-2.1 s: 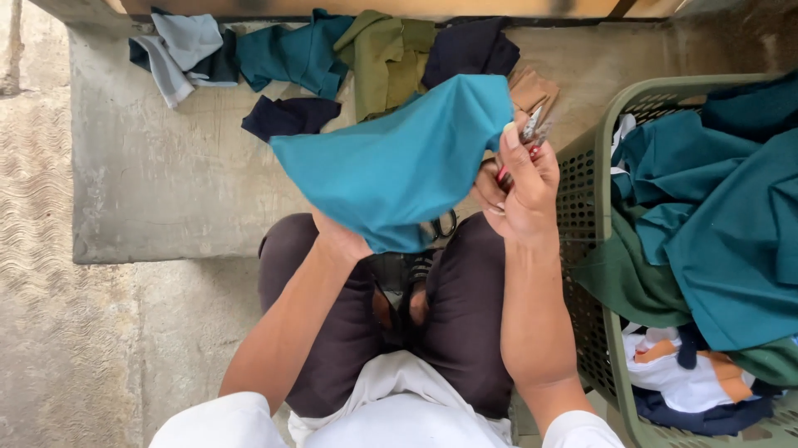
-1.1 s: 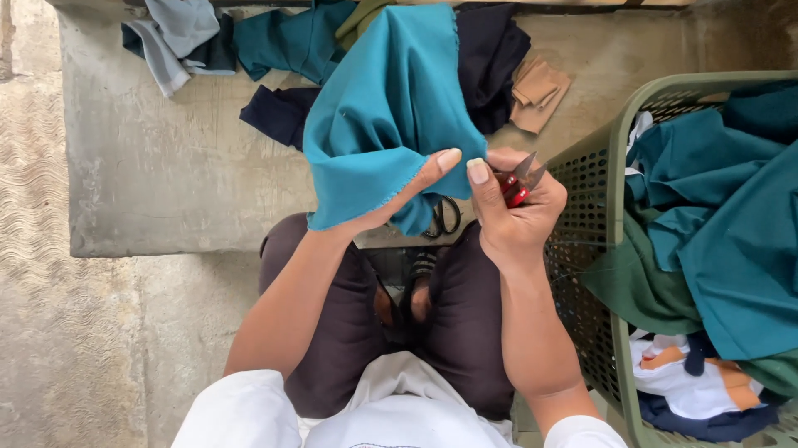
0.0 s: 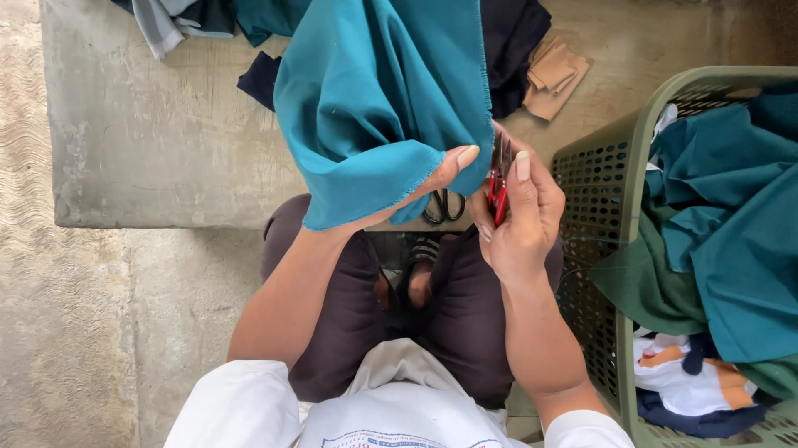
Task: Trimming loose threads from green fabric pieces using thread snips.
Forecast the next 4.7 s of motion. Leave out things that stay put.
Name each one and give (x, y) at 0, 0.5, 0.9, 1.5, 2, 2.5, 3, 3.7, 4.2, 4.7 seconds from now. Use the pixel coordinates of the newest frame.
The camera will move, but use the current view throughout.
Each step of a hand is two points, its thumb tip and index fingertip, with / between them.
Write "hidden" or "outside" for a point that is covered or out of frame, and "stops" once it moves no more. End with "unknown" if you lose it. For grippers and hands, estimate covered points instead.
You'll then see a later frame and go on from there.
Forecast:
red-handled thread snips: (500, 182) (489, 185) (484, 185) (485, 190) (486, 192) (483, 197) (484, 198) (486, 195) (487, 192) (485, 200)
left hand: (391, 134)/(449, 144) (409, 149)/(469, 142) (408, 149)/(463, 140) (419, 151)/(467, 141) (423, 152)/(465, 140) (414, 145)/(464, 139) (401, 137)/(454, 125) (421, 145)/(473, 148) (449, 154)/(466, 133) (417, 148)/(475, 141)
right hand: (536, 164)/(491, 124) (507, 174)/(485, 141) (501, 171)/(474, 142) (501, 170)/(481, 140) (501, 174)/(481, 145) (500, 172)/(483, 144) (501, 173)/(486, 143) stops

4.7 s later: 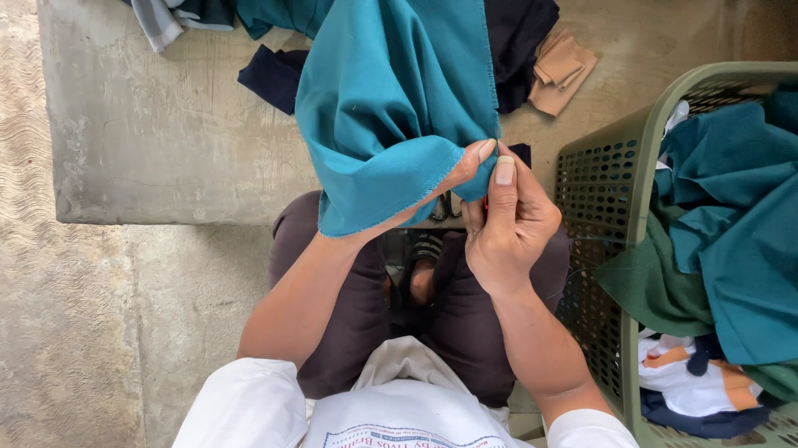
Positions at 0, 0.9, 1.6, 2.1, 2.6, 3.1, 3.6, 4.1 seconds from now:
left hand: (419, 145)/(478, 138) (420, 145)/(479, 144) (418, 143)/(474, 139) (418, 147)/(476, 146) (418, 149)/(476, 149) (410, 140)/(464, 132) (420, 150)/(480, 156) (425, 151)/(478, 150)

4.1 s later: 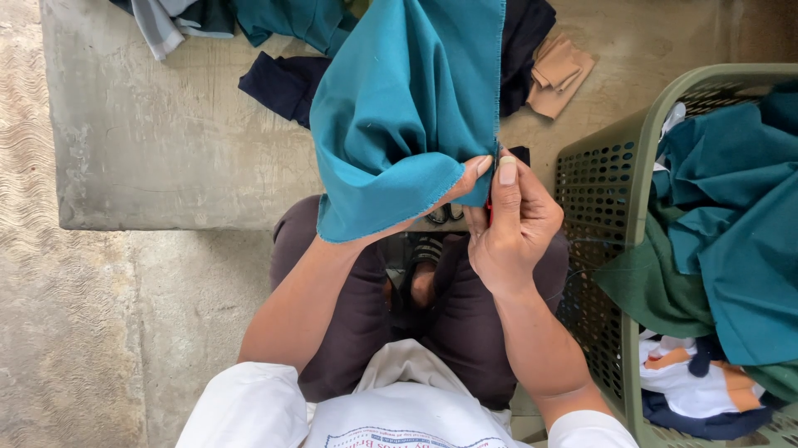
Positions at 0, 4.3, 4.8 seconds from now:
right hand: (507, 173)/(491, 149) (524, 178)/(506, 148) (528, 178)/(505, 156)

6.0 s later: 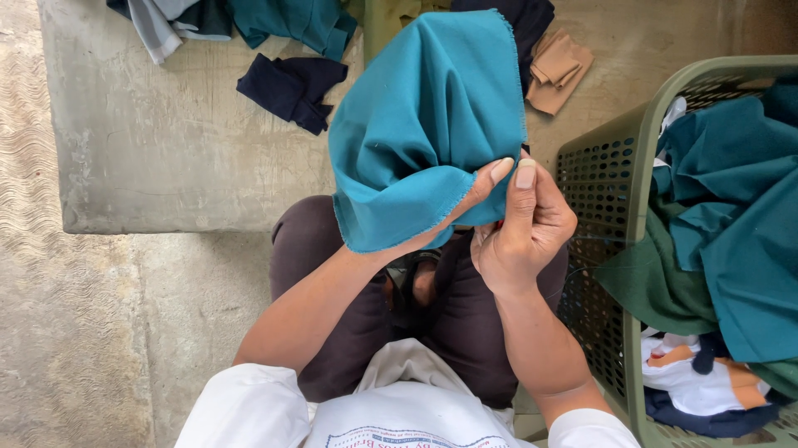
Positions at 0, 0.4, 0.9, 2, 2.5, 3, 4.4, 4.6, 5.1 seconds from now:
teal fabric piece: (428, 131) (425, 129) (422, 128) (425, 129) (424, 129) (424, 131) (387, 118) stops
red-handled thread snips: (503, 217) (507, 197) (505, 197) (505, 196) (501, 214) (531, 186) (515, 196) (500, 202) (486, 200)
left hand: (440, 165)/(496, 158) (439, 167)/(494, 155) (440, 167)/(491, 153) (438, 157)/(491, 151) (442, 168)/(494, 155) (458, 167)/(498, 156) (455, 168)/(455, 160) (443, 197)/(451, 163) (409, 159)/(468, 164)
right hand: (530, 174)/(506, 153) (530, 177)/(503, 157) (525, 181)/(500, 156) (526, 175)/(501, 156) (526, 177)/(500, 160) (565, 171)/(532, 133) (552, 183)/(489, 145) (526, 181)/(484, 145) (504, 188)/(479, 160)

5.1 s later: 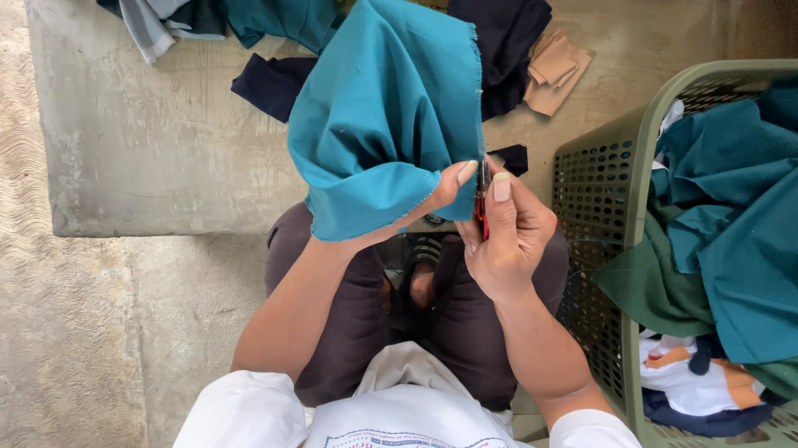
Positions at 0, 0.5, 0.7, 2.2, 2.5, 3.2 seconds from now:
left hand: (405, 159)/(465, 164) (414, 167)/(453, 156) (409, 163)/(454, 152) (420, 166)/(455, 161) (412, 161)/(455, 163) (399, 152)/(460, 165)

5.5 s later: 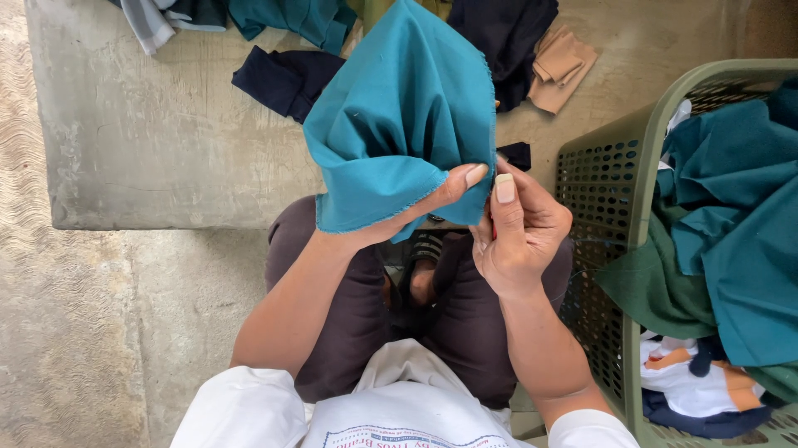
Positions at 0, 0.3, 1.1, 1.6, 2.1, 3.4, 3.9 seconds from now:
left hand: (420, 160)/(459, 155) (412, 158)/(471, 167) (422, 167)/(458, 153) (417, 160)/(467, 164) (454, 195)/(476, 166) (430, 172)/(469, 162) (466, 192)/(481, 171)

